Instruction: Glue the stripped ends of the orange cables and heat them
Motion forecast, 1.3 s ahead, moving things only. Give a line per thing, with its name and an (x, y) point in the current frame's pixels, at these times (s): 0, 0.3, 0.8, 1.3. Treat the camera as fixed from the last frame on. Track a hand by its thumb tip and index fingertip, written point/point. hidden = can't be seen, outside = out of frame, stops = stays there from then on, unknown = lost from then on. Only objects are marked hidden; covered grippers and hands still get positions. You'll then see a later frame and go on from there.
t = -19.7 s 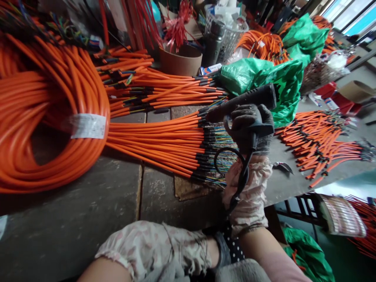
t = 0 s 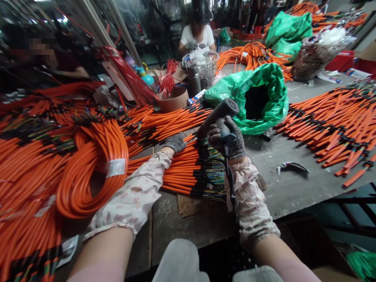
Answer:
black heat gun: (220, 121) (230, 117) stops
left hand: (186, 141)/(184, 135) (196, 128)/(194, 122) (198, 115)/(201, 119) (203, 113)/(201, 119)
right hand: (224, 117)/(221, 121) (233, 115)/(229, 119) (231, 115)/(229, 119) (229, 114)/(227, 120)

